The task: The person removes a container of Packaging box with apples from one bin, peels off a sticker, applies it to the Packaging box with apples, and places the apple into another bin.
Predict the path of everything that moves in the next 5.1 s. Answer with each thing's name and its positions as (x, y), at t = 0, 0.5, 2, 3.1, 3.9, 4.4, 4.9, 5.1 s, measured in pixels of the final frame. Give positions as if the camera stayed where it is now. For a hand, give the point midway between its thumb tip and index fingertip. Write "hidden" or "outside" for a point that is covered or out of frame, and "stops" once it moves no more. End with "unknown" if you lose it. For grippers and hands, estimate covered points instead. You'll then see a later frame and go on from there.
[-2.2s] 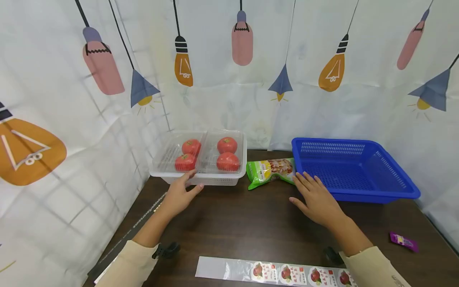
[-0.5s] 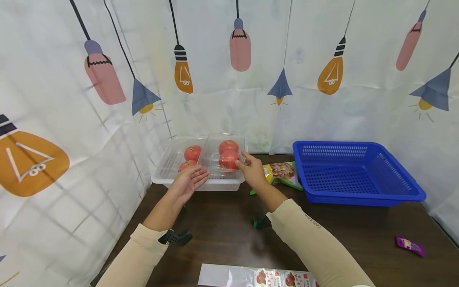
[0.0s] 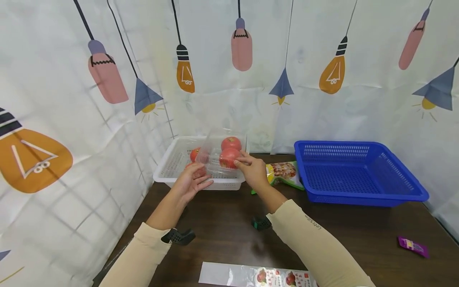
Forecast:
clear plastic box with two apples: (224, 152) (222, 154) (245, 189) (264, 213) (272, 213) stops
left hand: (194, 165) (195, 159) (202, 179) (224, 193) (233, 194) stops
right hand: (228, 161) (224, 167) (266, 162) (291, 201) (299, 208) stops

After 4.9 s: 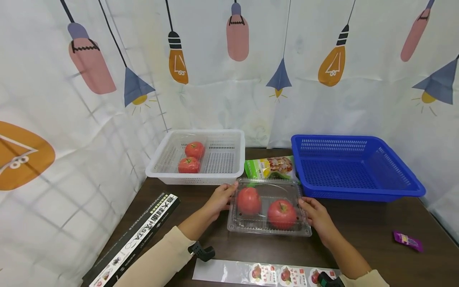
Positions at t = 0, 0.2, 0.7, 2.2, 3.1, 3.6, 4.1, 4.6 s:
white sticker backing strip: (274, 274) (274, 274) (274, 274) (277, 271) (277, 264) (275, 263) (276, 260) (277, 257)
apple label sticker: (263, 273) (263, 273) (263, 273) (263, 273) (265, 261) (264, 259) (269, 257) (274, 251)
left hand: (230, 188) (229, 188) (219, 205) (241, 267) (250, 247) (247, 240) (242, 242) (240, 247)
right hand: (295, 201) (295, 201) (308, 212) (300, 267) (252, 260) (250, 259) (257, 256) (265, 251)

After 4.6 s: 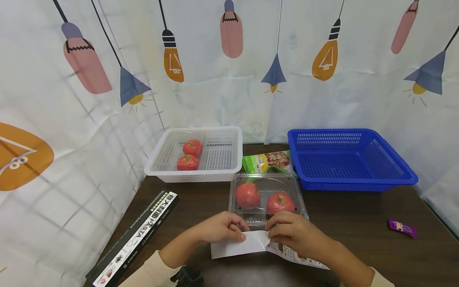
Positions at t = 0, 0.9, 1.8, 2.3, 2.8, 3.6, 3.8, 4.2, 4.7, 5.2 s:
white sticker backing strip: (276, 248) (270, 256) stops
apple label sticker: (273, 242) (272, 239) (277, 210) (269, 194) (266, 193) (265, 195) stops
left hand: (240, 240) (233, 253) (221, 220) (225, 200) stops
right hand: (264, 243) (270, 231) (267, 201) (258, 188) (254, 190) (254, 193) (254, 193) (252, 190) (257, 179) (258, 190)

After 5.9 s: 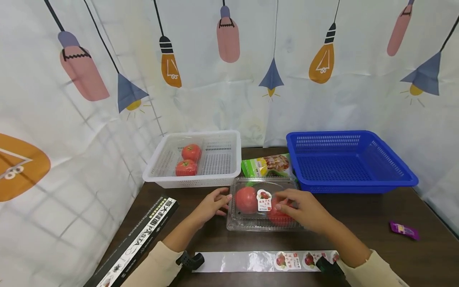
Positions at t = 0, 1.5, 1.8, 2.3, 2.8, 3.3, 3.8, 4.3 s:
clear plastic box with two apples: (266, 204) (266, 216) (267, 211) (268, 211) (270, 209) (272, 207) (285, 195) (309, 182)
apple label sticker: (264, 200) (269, 208) (271, 204) (271, 202) (272, 200) (274, 197) (288, 184) (310, 170)
left hand: (223, 195) (228, 199) (233, 206) (236, 212) (239, 215) (239, 215) (245, 216) (269, 200)
right hand: (269, 203) (294, 223) (289, 213) (285, 206) (283, 207) (286, 204) (301, 190) (326, 176)

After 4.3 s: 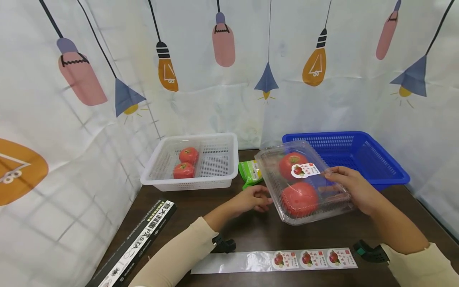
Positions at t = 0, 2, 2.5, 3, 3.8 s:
clear plastic box with two apples: (304, 182) (359, 154) (356, 156) (353, 157) (351, 157)
apple label sticker: (305, 170) (361, 145) (359, 148) (358, 152) (357, 152)
left hand: (266, 200) (293, 174) (293, 174) (293, 175) (282, 171)
right hand: (320, 175) (380, 147) unknown

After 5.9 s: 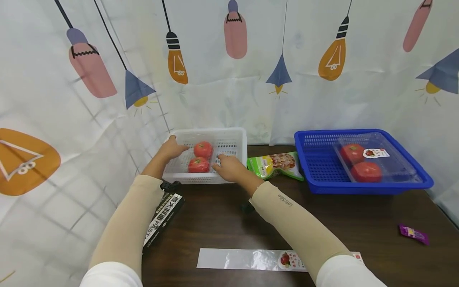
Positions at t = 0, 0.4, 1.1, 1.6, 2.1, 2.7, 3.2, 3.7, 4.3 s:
clear plastic box with two apples: (192, 155) (196, 154) (197, 153) (197, 149) (203, 144) (216, 157) (235, 169) (248, 193) (262, 215)
left hand: (171, 142) (174, 143) (176, 140) (174, 135) (173, 131) (181, 129) (197, 150) (208, 176) (219, 202)
right hand: (208, 162) (205, 165) (205, 165) (205, 162) (215, 146) (235, 151) (258, 149) (273, 172) (290, 190)

